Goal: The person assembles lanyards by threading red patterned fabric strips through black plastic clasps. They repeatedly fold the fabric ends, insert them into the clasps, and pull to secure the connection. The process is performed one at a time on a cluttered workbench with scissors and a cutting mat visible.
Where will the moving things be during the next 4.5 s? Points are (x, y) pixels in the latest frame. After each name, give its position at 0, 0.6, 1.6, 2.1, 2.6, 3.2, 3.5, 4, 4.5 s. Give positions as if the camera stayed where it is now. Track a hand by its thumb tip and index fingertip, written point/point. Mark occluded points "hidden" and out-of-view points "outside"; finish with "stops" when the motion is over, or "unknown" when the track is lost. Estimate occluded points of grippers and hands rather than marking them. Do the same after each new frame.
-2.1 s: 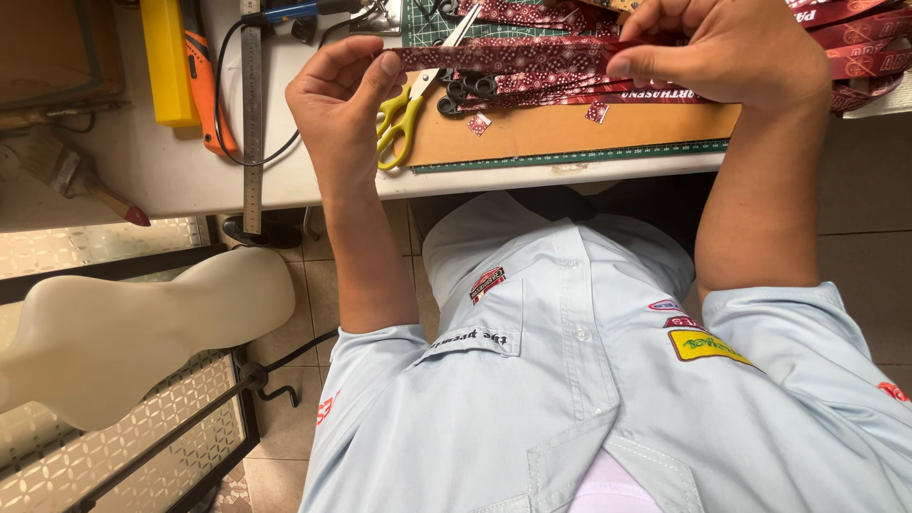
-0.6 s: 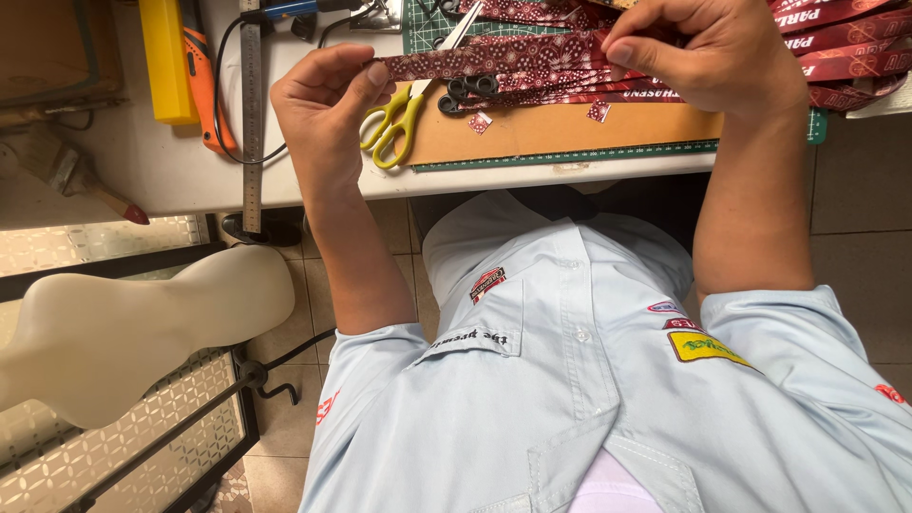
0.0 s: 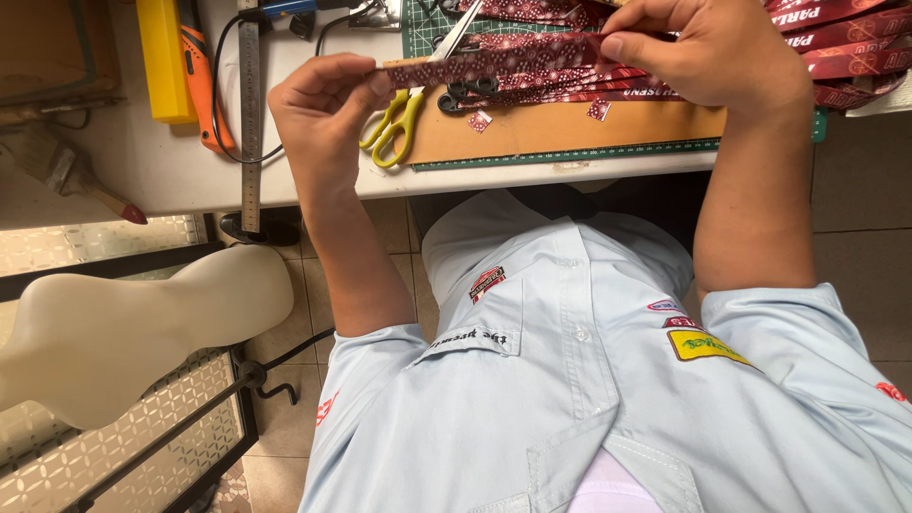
red patterned lanyard strap: (499, 63) (560, 94) (564, 49) (543, 42) (577, 59) (549, 53) (577, 57) (562, 48) (563, 61)
left hand: (381, 81)/(369, 63) (556, 95)/(562, 80) (413, 104)/(417, 110) (404, 96)/(406, 97) (519, 96)/(518, 87) (545, 50)/(541, 42) (552, 58)/(551, 49) (552, 60)/(549, 55) (551, 90)/(547, 64)
right hand: (612, 46)/(604, 40) (570, 91)/(564, 92) (742, 12)/(734, 10) (709, 28)/outside unknown

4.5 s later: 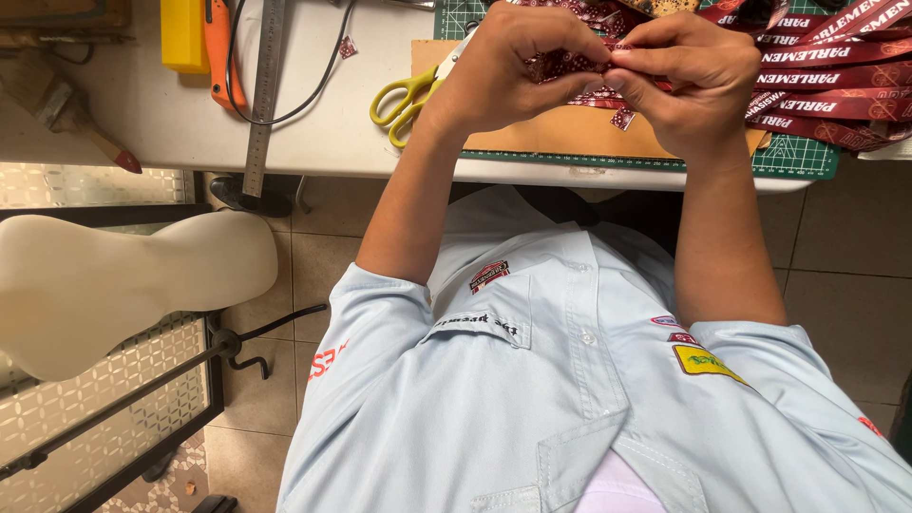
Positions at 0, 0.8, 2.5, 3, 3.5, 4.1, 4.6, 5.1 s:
red patterned lanyard strap: (613, 60) (616, 21) (650, 149) (623, 144) (654, 131) (664, 125) (664, 124) (709, 116)
left hand: (598, 86)/(599, 58) (521, 24)/(526, 8) unknown
right hand: (604, 70)/(619, 55) (703, 16)/(715, 10) (620, 22)/(620, 22) (551, 30)/(555, 25) outside outside outside outside

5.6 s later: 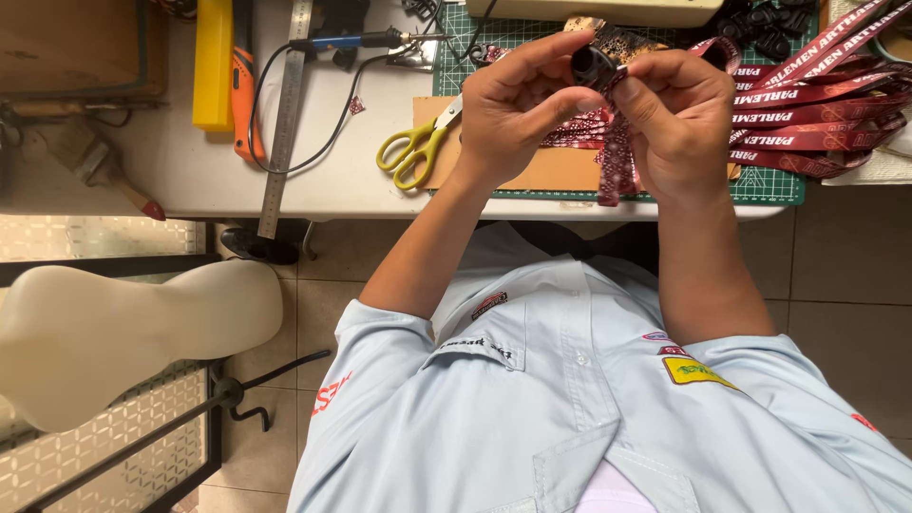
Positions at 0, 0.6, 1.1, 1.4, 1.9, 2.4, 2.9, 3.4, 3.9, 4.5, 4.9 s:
red patterned lanyard strap: (614, 157) (616, 155) (613, 155) (615, 165) (613, 157) (655, 97) (625, 173) (620, 169) (598, 116) (637, 134) (608, 100)
black plastic clasp: (594, 67) (582, 87) (608, 90) (622, 101) (605, 111) (619, 125) (628, 128) (602, 139) (633, 136) (620, 126) (573, 121)
left hand: (590, 99)/(585, 32) (576, 103)/(566, 74) (592, 117)/(590, 79) (607, 129)/(612, 97) (593, 134)/(589, 109) (608, 147)/(605, 125) (618, 159)/(612, 128) (586, 134)/(604, 109) (564, 117)/(569, 111) (599, 136)/(604, 126) (586, 134)/(576, 80)
right hand: (629, 82)/(631, 71) (633, 94)/(638, 91) (632, 107)/(644, 104) (634, 106)/(645, 100) (629, 113)/(639, 109) (632, 119)/(644, 117) (633, 116)/(650, 116) (609, 130)/(624, 119) (595, 147)/(629, 103) (588, 143)/(616, 95) (578, 127)/(583, 87)

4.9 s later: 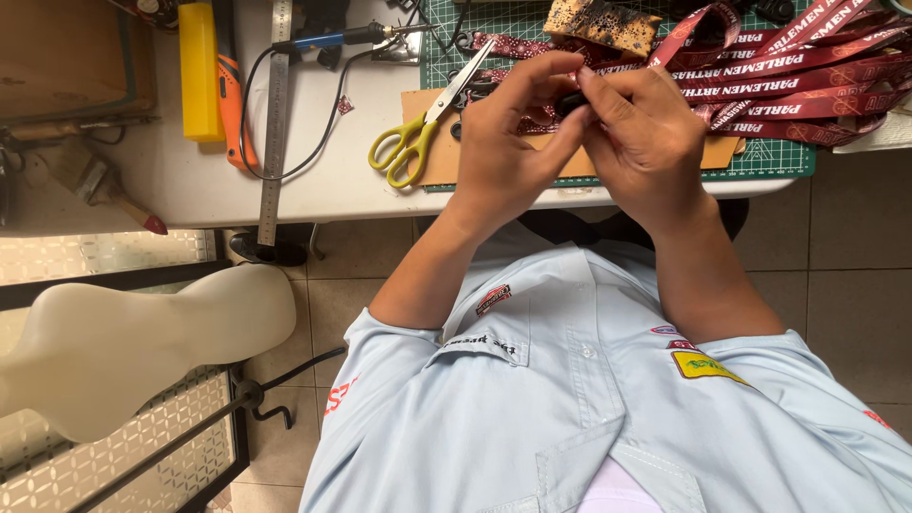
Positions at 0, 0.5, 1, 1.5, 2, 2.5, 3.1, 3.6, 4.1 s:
red patterned lanyard strap: (606, 78) (605, 126) (596, 91) (595, 92) (583, 88) (585, 90) (584, 113) (596, 120) (552, 68)
black plastic clasp: (570, 103) (543, 97) (538, 103) (533, 91) (538, 100) (543, 109) (536, 107) (536, 114) (400, 75)
left hand: (584, 115)/(571, 60) (562, 109)/(569, 79) (557, 106)/(567, 78) (552, 98)/(556, 67) (540, 108)/(562, 74) (561, 119)/(562, 88) (555, 116)/(556, 88) (560, 122)/(562, 100) (420, 77)/(408, 55)
right hand: (576, 109)/(578, 67) (610, 92)/(584, 87) (578, 109)/(601, 63) (573, 113)/(607, 75) (586, 101)/(609, 103) (584, 108)/(603, 111) (555, 133)/(568, 88) (570, 117)/(570, 108) (677, 61)/(677, 53)

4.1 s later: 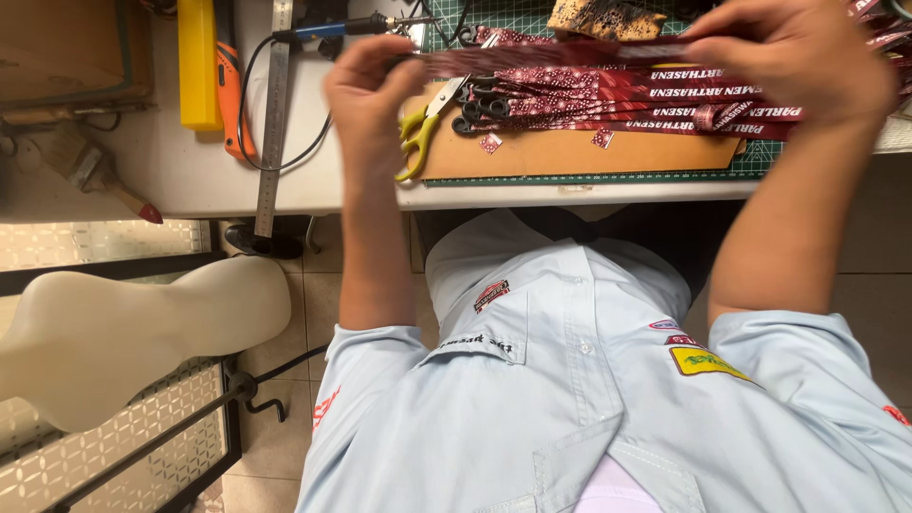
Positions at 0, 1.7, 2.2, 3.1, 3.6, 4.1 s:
red patterned lanyard strap: (556, 57) (572, 30) (570, 34) (587, 82) (582, 58) (570, 54)
black plastic clasp: (400, 63) (389, 74) (386, 76) (519, 84) (498, 83) hidden
left hand: (421, 65)/(409, 42) (404, 74)/(396, 56) (403, 78)/(390, 59) (539, 92)/(546, 69) (529, 89)/(529, 60) (530, 86)/(521, 56)

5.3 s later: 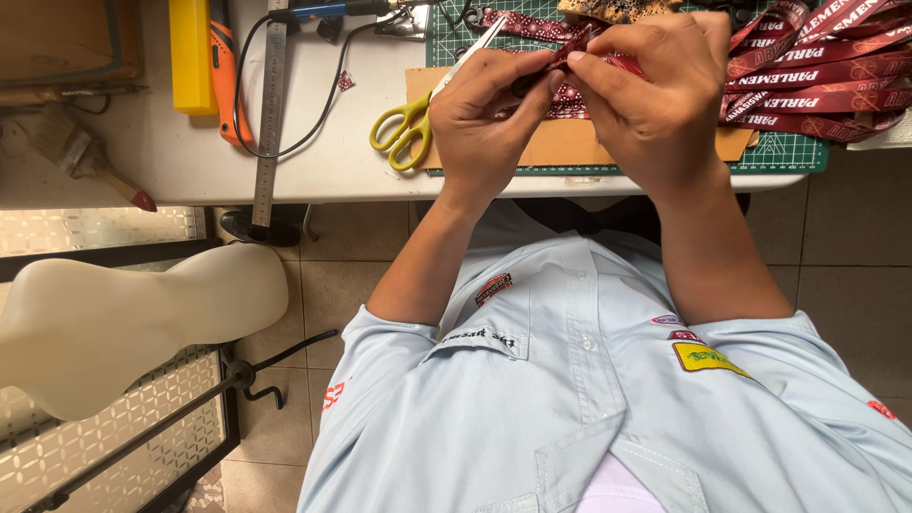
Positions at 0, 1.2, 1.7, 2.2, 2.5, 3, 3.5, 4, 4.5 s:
red patterned lanyard strap: (577, 51) (559, 58) (565, 52) (557, 55) (566, 68) (586, 103) (581, 84) (579, 75) (575, 78)
left hand: (553, 78)/(547, 48) (542, 84)/(538, 55) (544, 82)/(537, 52) (541, 80)/(536, 51) (546, 84)/(544, 56) (548, 95)/(547, 69) (554, 104)/(550, 74) stops
right hand: (579, 74)/(577, 65) (585, 70)/(565, 71) (584, 69)/(561, 70) (577, 60)/(568, 61) (584, 66)/(591, 64) (598, 77)/(605, 79) (575, 90)/(593, 84) (576, 91)/(595, 90) (569, 88)/(587, 87)

